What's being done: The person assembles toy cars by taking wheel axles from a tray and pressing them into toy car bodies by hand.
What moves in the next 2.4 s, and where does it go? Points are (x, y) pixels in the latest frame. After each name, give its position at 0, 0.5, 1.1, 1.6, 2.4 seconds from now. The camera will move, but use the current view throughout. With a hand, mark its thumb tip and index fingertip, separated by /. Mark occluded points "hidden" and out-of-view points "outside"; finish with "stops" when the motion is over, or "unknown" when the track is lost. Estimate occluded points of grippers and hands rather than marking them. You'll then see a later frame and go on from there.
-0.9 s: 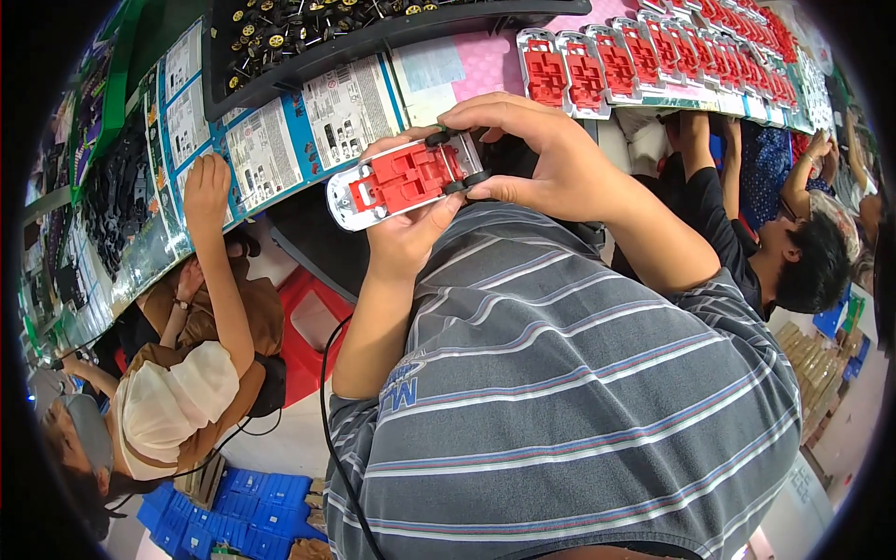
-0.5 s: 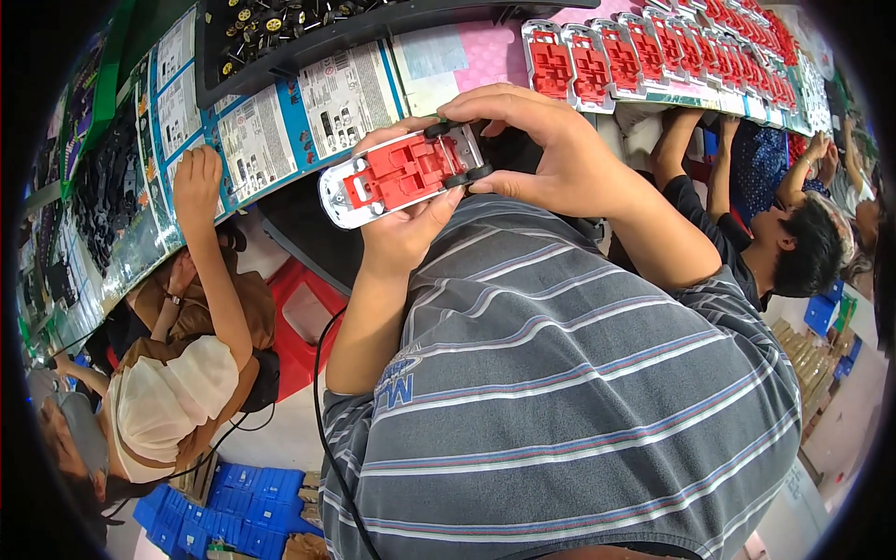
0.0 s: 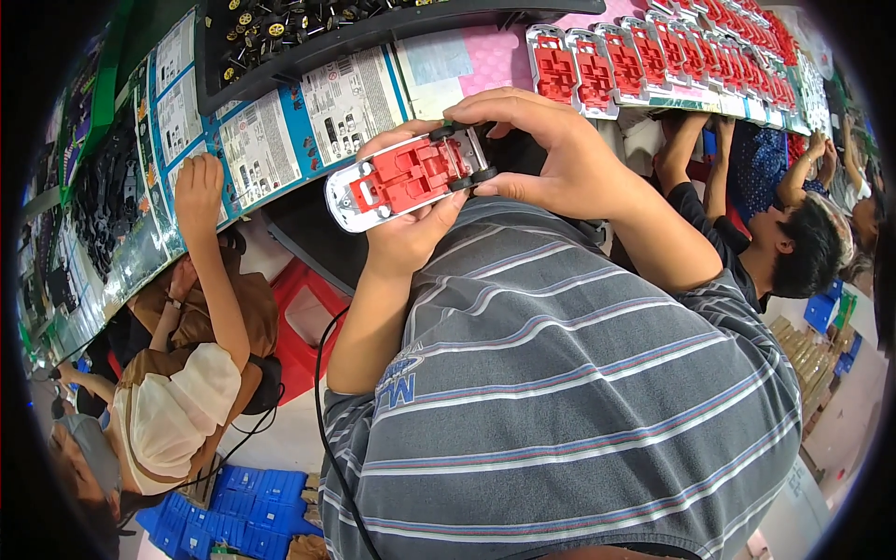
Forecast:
white toy car body with red interior: (406, 176) (407, 180) (409, 170) (409, 161) (408, 152)
wheel axle with black wheels: (472, 151) (475, 155) (497, 131) hidden hidden
left hand: (462, 198)/(409, 135) (467, 201)/(411, 138) (465, 192)/(413, 131) (458, 182)/(411, 126) (457, 175)/(411, 119)
right hand: (487, 190)/(457, 115) (491, 195)/(460, 122) (507, 162)/(489, 88) outside (502, 113)/(497, 48)

